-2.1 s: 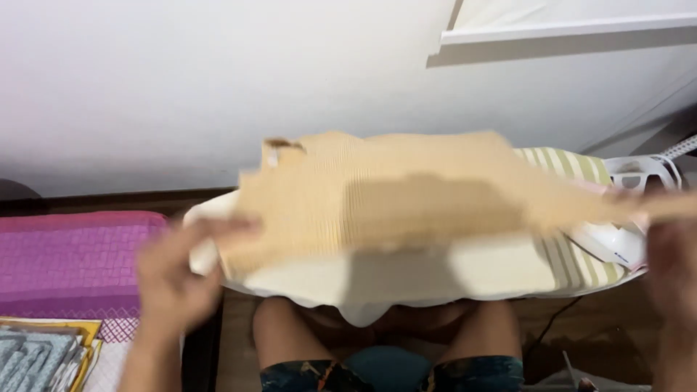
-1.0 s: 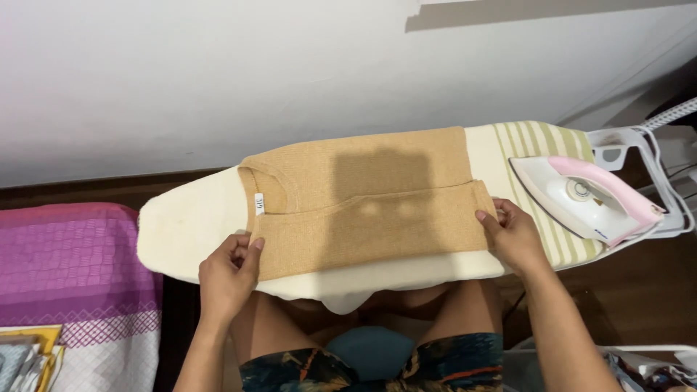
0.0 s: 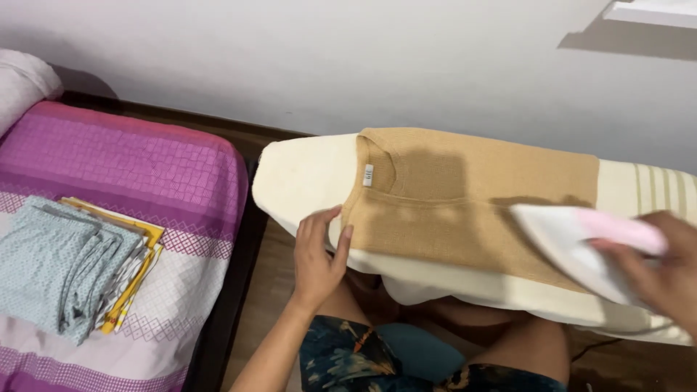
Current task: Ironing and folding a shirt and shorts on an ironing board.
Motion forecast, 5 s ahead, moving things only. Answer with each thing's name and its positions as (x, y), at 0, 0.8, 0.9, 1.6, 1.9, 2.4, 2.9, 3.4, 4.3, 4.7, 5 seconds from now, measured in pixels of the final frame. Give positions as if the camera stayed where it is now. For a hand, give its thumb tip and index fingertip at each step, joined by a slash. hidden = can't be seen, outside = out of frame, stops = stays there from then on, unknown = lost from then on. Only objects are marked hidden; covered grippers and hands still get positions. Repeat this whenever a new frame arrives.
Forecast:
tan knit shirt: (470, 204) (470, 204) (470, 204) (481, 210) (481, 205) (481, 205) (481, 205) (481, 205) (481, 205) (466, 233) (475, 218)
pink and white iron: outside (571, 234) (618, 251) outside outside outside (683, 261) (404, 224) outside stops
left hand: (352, 229)/(342, 207) (319, 214)/(325, 205) (352, 212)/(356, 201) (377, 209)/(363, 197) (375, 199)/(364, 189) (429, 263)/(436, 213) (365, 199)/(353, 188) (322, 169)/(331, 158) (393, 142)/(365, 135) (409, 152)/(388, 157) (411, 118)/(411, 115)

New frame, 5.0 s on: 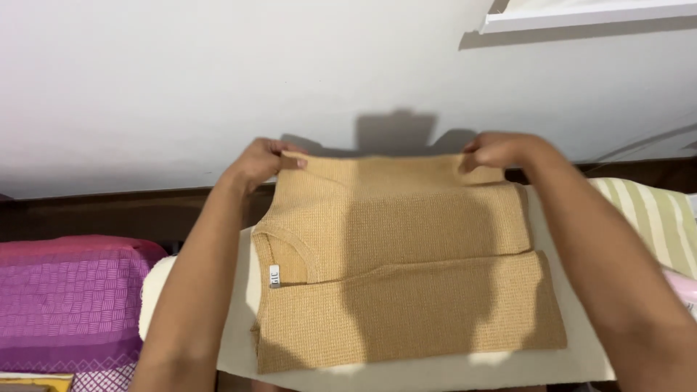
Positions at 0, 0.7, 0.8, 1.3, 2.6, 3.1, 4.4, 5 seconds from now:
tan knit shirt: (401, 259) (396, 272) (398, 277) (395, 272) (383, 296) stops
pink and white iron: (681, 292) (681, 292) (681, 292) (681, 292) hidden (256, 265) (442, 272) (599, 244)
left hand: (305, 165)/(306, 157) (290, 274)/(293, 261) (276, 286)/(275, 268) (281, 310)/(263, 317) (253, 220)/(259, 211) (208, 218)/(212, 199) (329, 271)/(303, 221) (380, 298)/(357, 244)
right hand: (465, 167)/(462, 160) (524, 252)/(517, 236) (528, 271)/(537, 246) (522, 271)/(543, 277) unknown

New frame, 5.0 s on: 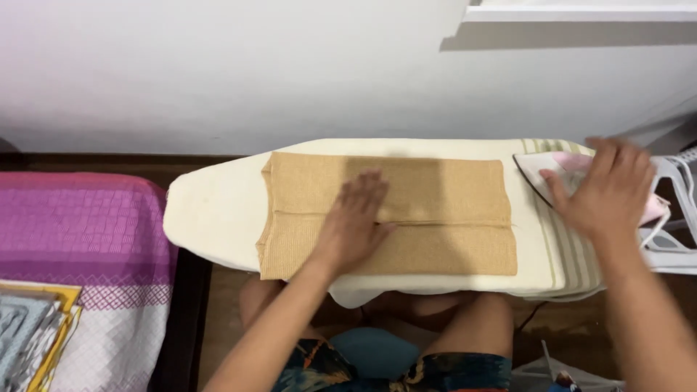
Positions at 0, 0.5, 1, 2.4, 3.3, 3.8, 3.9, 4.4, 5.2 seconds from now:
tan knit shirt: (390, 218) (415, 211) (343, 191) (343, 200) (343, 200) (343, 200) (343, 200) (333, 213) (421, 108)
pink and white iron: (586, 187) (602, 197) (602, 197) (601, 190) (334, 202) (367, 145) (424, 147) (573, 177) (573, 177)
left hand: (393, 223)/(381, 176) (425, 231)/(411, 180) (303, 161)/(346, 150) (251, 180)/(250, 168) (314, 249)/(316, 220) (348, 273)/(339, 232) (341, 242)/(338, 215) (363, 182)/(356, 151) (358, 126)/(363, 105)
right hand: (549, 174)/(595, 154) (503, 200)/(527, 218) (321, 194)/(340, 167) (613, 176)/(635, 179) (381, 212)/(400, 190) (391, 156)/(420, 142) (433, 155)/(464, 147) (417, 202)/(455, 183) (491, 156)/(484, 131)

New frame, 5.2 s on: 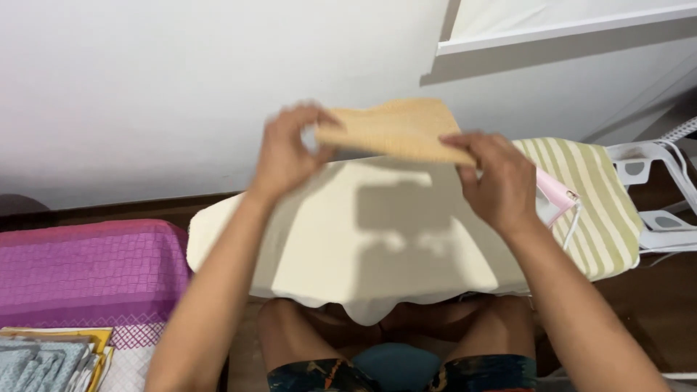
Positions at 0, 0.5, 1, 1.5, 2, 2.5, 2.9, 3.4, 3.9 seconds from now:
tan knit shirt: (392, 131) (402, 214) (402, 214) (402, 214) (402, 214) (396, 207) (380, 212) (235, 286) outside
pink and white iron: (550, 196) (550, 196) (364, 228) (377, 222) (460, 213) (539, 214) stops
left hand: (336, 155)/(338, 135) (346, 271)/(358, 257) (286, 241)/(290, 229) (362, 267)/(361, 235) (369, 276)/(378, 245) (369, 262)/(370, 242) (410, 286)/(354, 248) outside outside
right hand: (461, 166)/(451, 145) (486, 204)/(511, 168) (392, 210)/(420, 197) (401, 223)/(427, 212) (470, 186)/(499, 182) (398, 262)/(416, 191) (385, 200)/(387, 192) (219, 273)/(220, 273) outside

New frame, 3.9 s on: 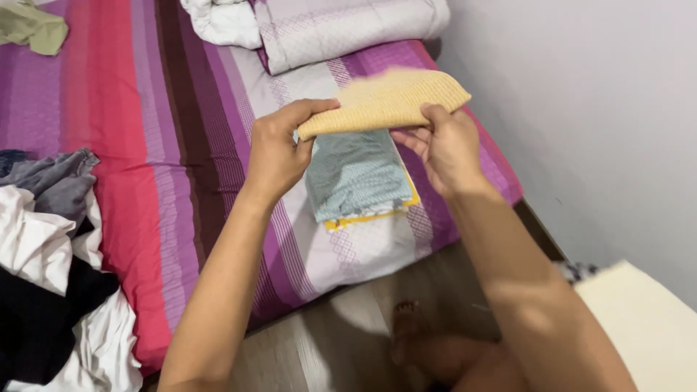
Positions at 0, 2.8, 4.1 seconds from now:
tan knit shirt: (383, 106) hidden outside
left hand: (318, 131)/(334, 106) outside outside

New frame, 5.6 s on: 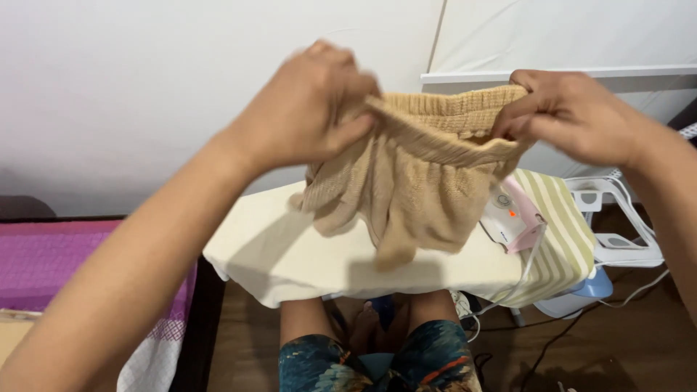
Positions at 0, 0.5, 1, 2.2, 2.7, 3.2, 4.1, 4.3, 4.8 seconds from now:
tan knit shorts: (412, 169) (321, 195) (361, 176) (368, 224) (362, 219) (362, 219) (351, 220) (358, 225) (420, 234)
clear spray bottle: (467, 321) (467, 321) (467, 321) hidden hidden hidden (421, 314) (448, 311) (457, 320)
left hand: (370, 119)/(360, 114) (351, 94)/(358, 69) (248, 167)/(221, 158) (230, 276)/(220, 281) unknown
right hand: (530, 115)/(499, 136) (381, 170)/(365, 156) (515, 135)/(506, 139) (500, 272)/(509, 270) (549, 277)/(567, 260) unknown

